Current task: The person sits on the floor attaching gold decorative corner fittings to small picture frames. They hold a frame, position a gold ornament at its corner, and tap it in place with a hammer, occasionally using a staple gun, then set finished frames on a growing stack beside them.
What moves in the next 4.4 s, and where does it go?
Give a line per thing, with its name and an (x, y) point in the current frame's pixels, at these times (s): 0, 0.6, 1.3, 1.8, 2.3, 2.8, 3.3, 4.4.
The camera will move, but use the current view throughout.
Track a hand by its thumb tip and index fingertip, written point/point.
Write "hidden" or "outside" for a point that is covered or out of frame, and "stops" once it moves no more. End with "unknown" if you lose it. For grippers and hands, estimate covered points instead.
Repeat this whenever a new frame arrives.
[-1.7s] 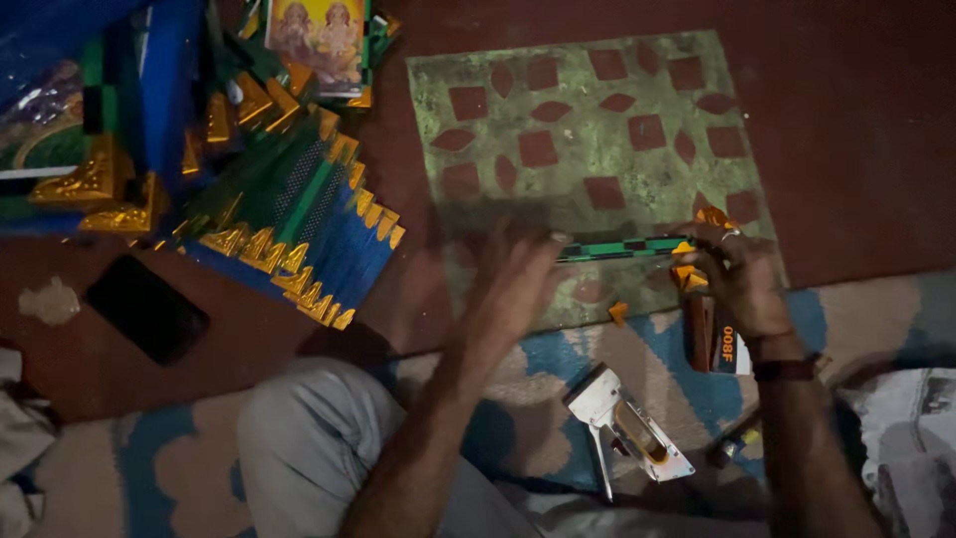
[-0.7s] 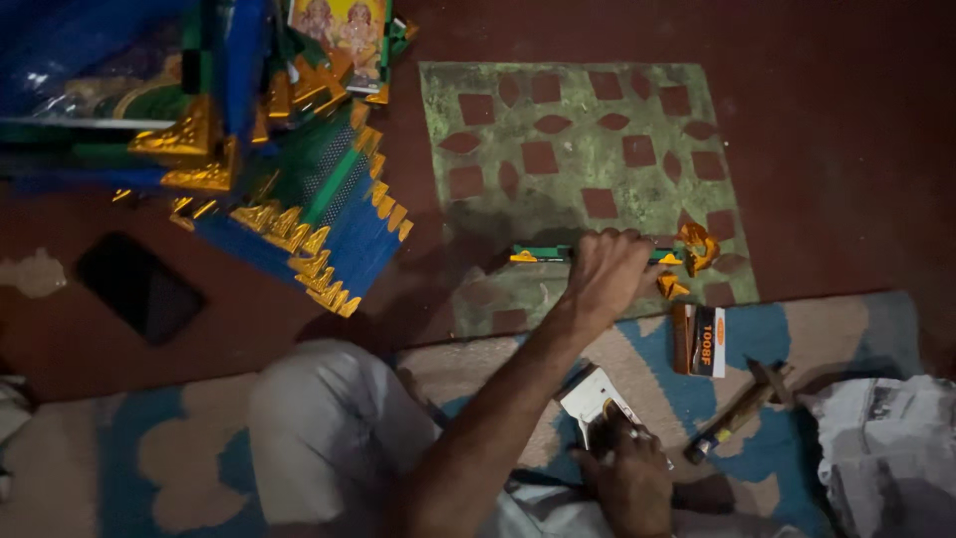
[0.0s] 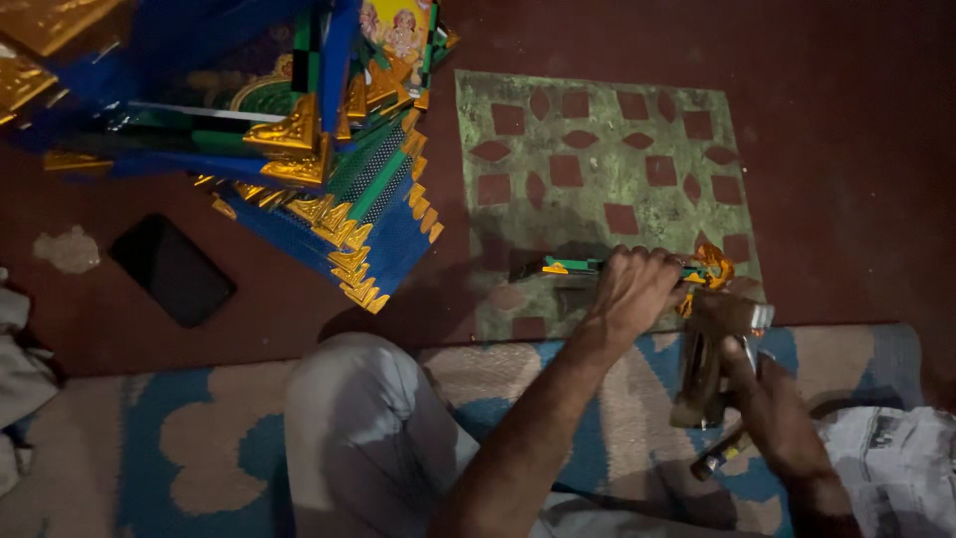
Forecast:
small green-and-black picture frame: (621, 269) (619, 272) (613, 271) (604, 267) (605, 268) (605, 272) (604, 270) (658, 248)
white staple gun: (717, 359) (723, 337) (636, 422) (631, 437) stops
wooden-handled hammer: (736, 442) (736, 442) (736, 442) (755, 428) (748, 381) (734, 303) (743, 302) (761, 430)
left hand: (686, 291)/(671, 271) (679, 283)/(672, 270) (681, 282)/(662, 266) (675, 280)/(653, 258) (681, 281)/(655, 263) (678, 279)/(657, 260) (673, 282)/(657, 259) (644, 246)/(636, 216)
right hand: (734, 353)/(721, 367) (725, 316)/(740, 334) (629, 426)/(647, 414) (744, 408)/(762, 418) (742, 388)/(711, 393) (722, 319)/(709, 329) (697, 326)/(710, 323) (610, 343)/(626, 321)

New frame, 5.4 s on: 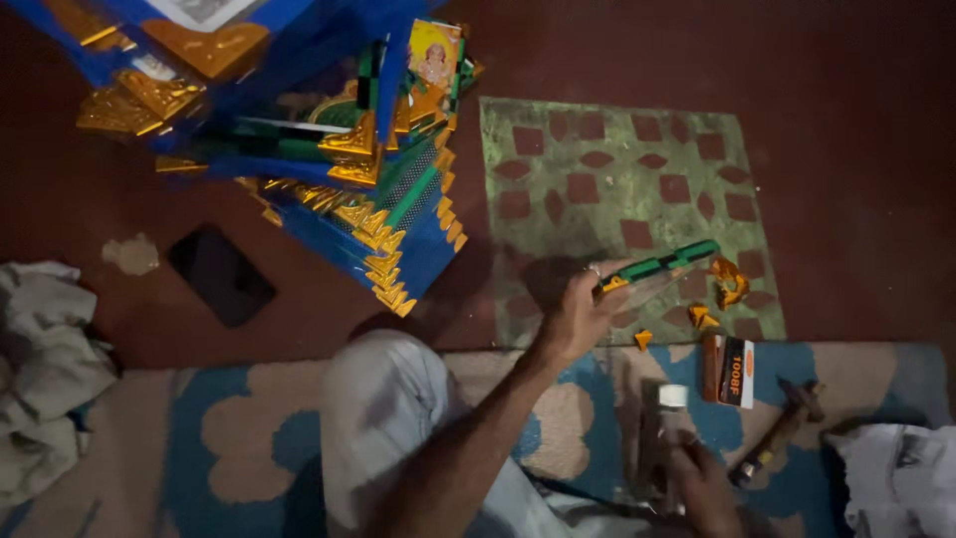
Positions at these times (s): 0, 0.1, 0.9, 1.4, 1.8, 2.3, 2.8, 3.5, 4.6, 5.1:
small green-and-black picture frame: (657, 271) (666, 273) (677, 277) (678, 274) (678, 272) (666, 276) (659, 279) (667, 286) (651, 284) (649, 291)
white staple gun: (662, 444) (685, 411) (669, 355) (682, 343) (684, 348) (629, 428) (635, 439) stops
wooden-handled hammer: (778, 433) (778, 433) (778, 433) (778, 433) (778, 433) (778, 433) (788, 427) (700, 323) (794, 428) (754, 432)
gold corner fitting: (614, 284) (622, 287) hidden hidden hidden (626, 290) (618, 292) (629, 299) (602, 285) (599, 289)
left hand: (631, 288)/(632, 263) (637, 293)/(638, 268) (644, 301)/(655, 269) (638, 305)/(654, 269) (647, 295)/(652, 264) (646, 298)/(643, 269) (639, 302)/(634, 273) (642, 306)/(641, 280) (624, 294)/(622, 268) (627, 298)/(617, 271)
right hand: (654, 442)/(663, 429) (696, 426)/(691, 417) (694, 335)/(713, 380) (696, 349)/(709, 335) (701, 355)/(717, 358) (617, 429)/(643, 429) (762, 417)/(807, 423) (701, 367)/(706, 327) (782, 427)/(774, 434) (628, 351)/(649, 334)

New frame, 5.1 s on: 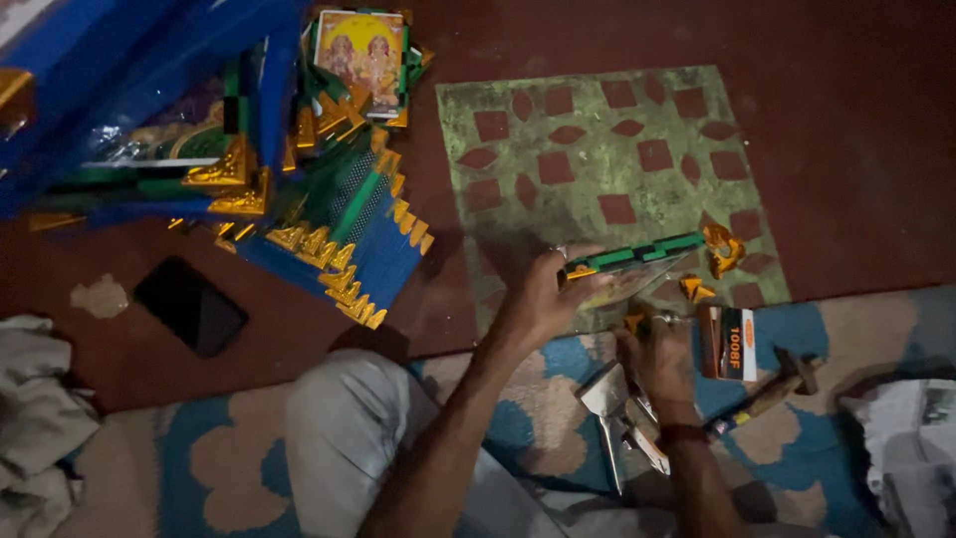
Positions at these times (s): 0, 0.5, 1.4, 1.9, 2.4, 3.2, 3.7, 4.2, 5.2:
small green-and-black picture frame: (632, 267) (635, 273) (639, 285) (632, 285) (633, 276) (648, 272) (651, 282) (656, 285) (636, 279)
white staple gun: (624, 421) (624, 421) (624, 421) (624, 421) (635, 421) (766, 325) (753, 325) (759, 329) (630, 419)
gold corner fitting: (580, 272) (575, 275) (572, 287) (557, 285) (571, 292) (592, 292) (596, 301) (601, 302) (579, 297)
gold corner fitting: (692, 287) (707, 288) (680, 285) (683, 281) (690, 263) hidden hidden hidden (697, 267)
left hand: (608, 279)/(597, 250) (602, 283)/(600, 254) (600, 298)/(597, 264) (666, 296)/(654, 272) (676, 280)/(662, 276) (664, 286)/(671, 272) (674, 285)/(675, 290) (671, 285)/(678, 285) (655, 287)/(659, 280)
right hand: (627, 329)/(646, 309) (711, 301)/(722, 279) (684, 297)/(683, 262) (681, 294)/(685, 263) (634, 432)/(646, 405) (781, 320)/(777, 347) (761, 312)/(791, 353) (779, 334)/(787, 323) (613, 429)/(633, 420)

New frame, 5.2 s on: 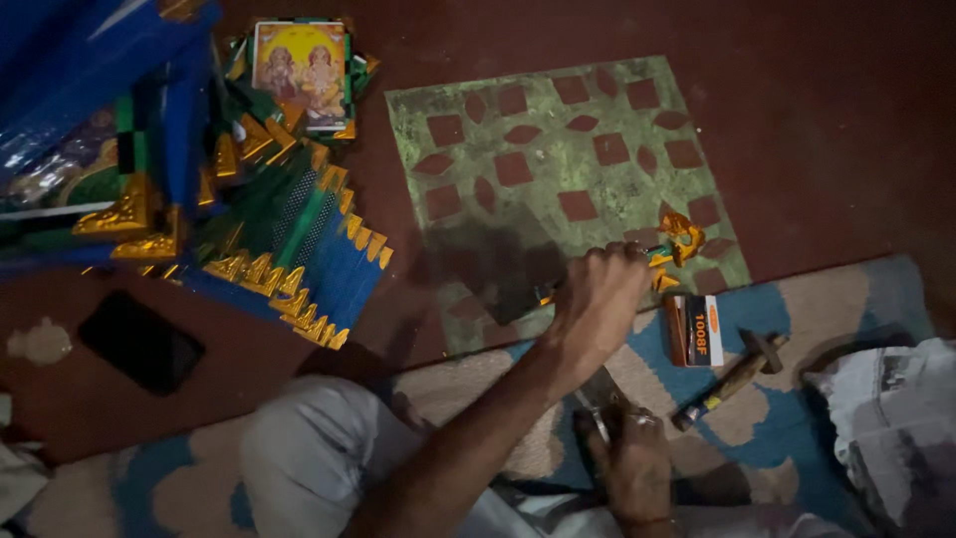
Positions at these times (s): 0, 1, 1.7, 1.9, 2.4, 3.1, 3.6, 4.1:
small green-and-black picture frame: (600, 276) (599, 280) (599, 280) (592, 278) (588, 282) (574, 246) (554, 255) (539, 267)
wooden-handled hammer: (730, 381) (753, 325) (704, 284) (682, 289) (778, 374) (759, 367) stops
gold corner fitting: (547, 299) (539, 300) (539, 302) (535, 300) (523, 301) (516, 239) (489, 261) (469, 272)
left hand: (619, 284)/(623, 276) (638, 282)/(627, 282) (638, 282)/(630, 274) (636, 282)/(625, 273) (637, 279)/(617, 265) (514, 253)/(511, 226) (500, 269)/(496, 242) (484, 278)/(489, 248)
right hand: (592, 427)/(612, 415) (762, 362)/(734, 354) (704, 320)/(710, 290) (694, 319)/(693, 296) (760, 367)/(772, 367) (640, 290)/(647, 277) (652, 282)/(663, 284) (661, 293)/(662, 296)

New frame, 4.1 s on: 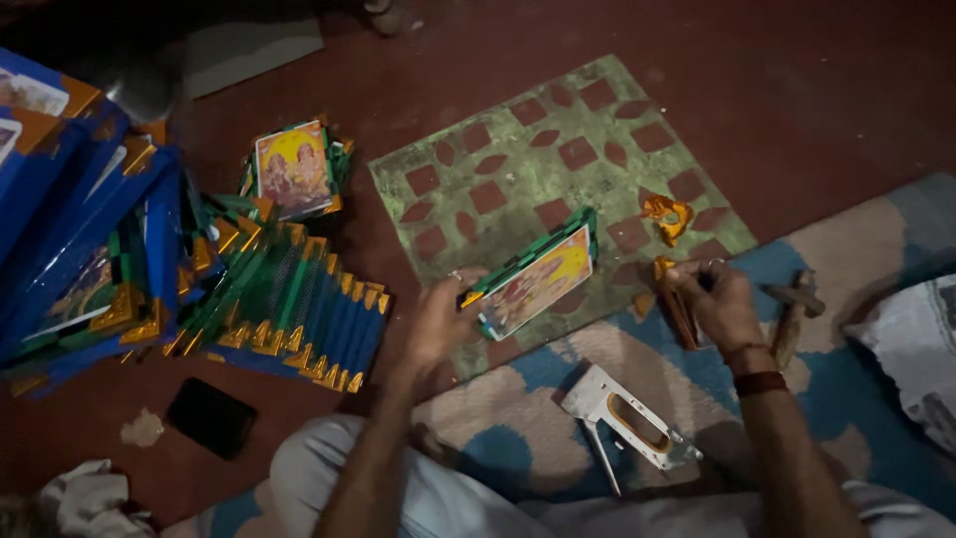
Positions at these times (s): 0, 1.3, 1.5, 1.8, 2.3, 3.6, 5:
small green-and-black picture frame: (535, 279) (559, 298) (564, 303) (572, 299) (572, 287) (600, 269) (606, 259)
white staple gun: (627, 423) (627, 423) (627, 423) (627, 423) (627, 423) (662, 403) (590, 324)
gold corner fitting: (471, 299) (485, 328) (493, 332) (504, 329) hidden hidden hidden
gold corner fitting: (663, 269) (598, 257) (607, 264) (605, 262) (609, 260) (503, 308) hidden
left hand: (485, 302)/(483, 273) (578, 306)/(573, 275) (608, 294)/(599, 265) (613, 295)/(622, 265) (562, 320)/(544, 271) (556, 305)/(546, 284) (558, 307)/(554, 284)
right hand: (675, 275)/(679, 279) (627, 270)/(620, 247) (639, 272)/(630, 251) (639, 267)/(635, 242) (641, 266)/(639, 246) (687, 404)/(683, 394) (589, 333)/(629, 337)

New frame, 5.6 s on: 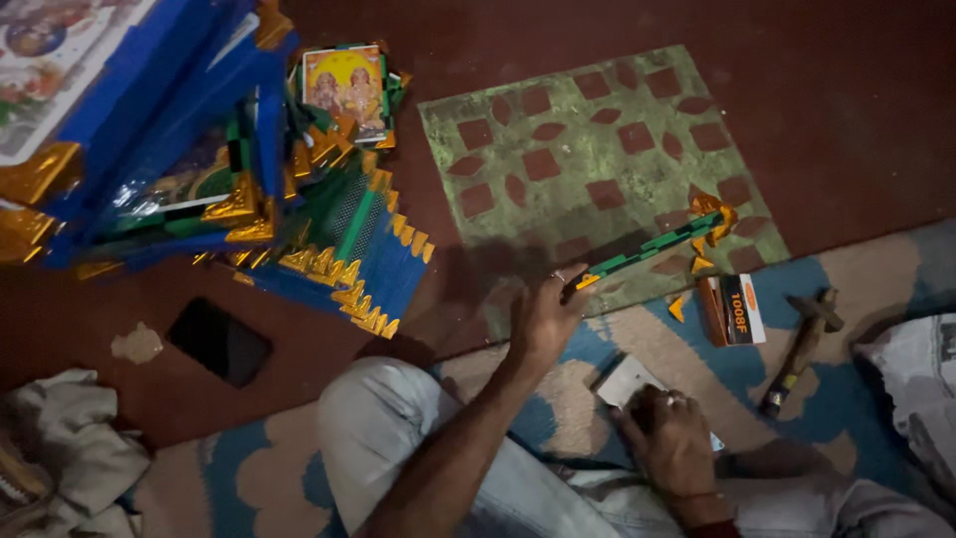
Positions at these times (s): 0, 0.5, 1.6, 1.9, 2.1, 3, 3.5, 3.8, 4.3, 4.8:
small green-and-black picture frame: (647, 254) (641, 256) (650, 256) (648, 259) (652, 260) (590, 263) (581, 261) (586, 259) (575, 266) (580, 269)
wooden-handled hammer: (801, 351) (817, 350) (632, 303) (649, 301) (646, 299) (784, 341) (799, 337) stops
gold corner fitting: (587, 279) (584, 281) (594, 285) (595, 285) (598, 288) (525, 268) (521, 257) (521, 257) (512, 262) (508, 269)
gold corner fitting: hidden hidden hidden hidden hidden (689, 259) (671, 253) (658, 248) (647, 243) (643, 254)
left hand: (592, 287)/(581, 265) (590, 289)/(578, 266) (596, 294)/(583, 272) (596, 294)/(586, 273) (601, 293)/(589, 273) (532, 277)/(528, 255) (525, 264)/(523, 245) (525, 267)/(526, 246) (512, 271)/(515, 252) (506, 283)/(514, 258)
right hand: (632, 409)/(654, 400) (798, 345)/(799, 352) (655, 345)/(651, 329) (662, 344)/(655, 346) (659, 344)/(655, 347) (748, 330)/(763, 337) (671, 287)/(677, 278) (680, 269)/(670, 243) (668, 252)/(655, 232) (647, 267)/(648, 237)

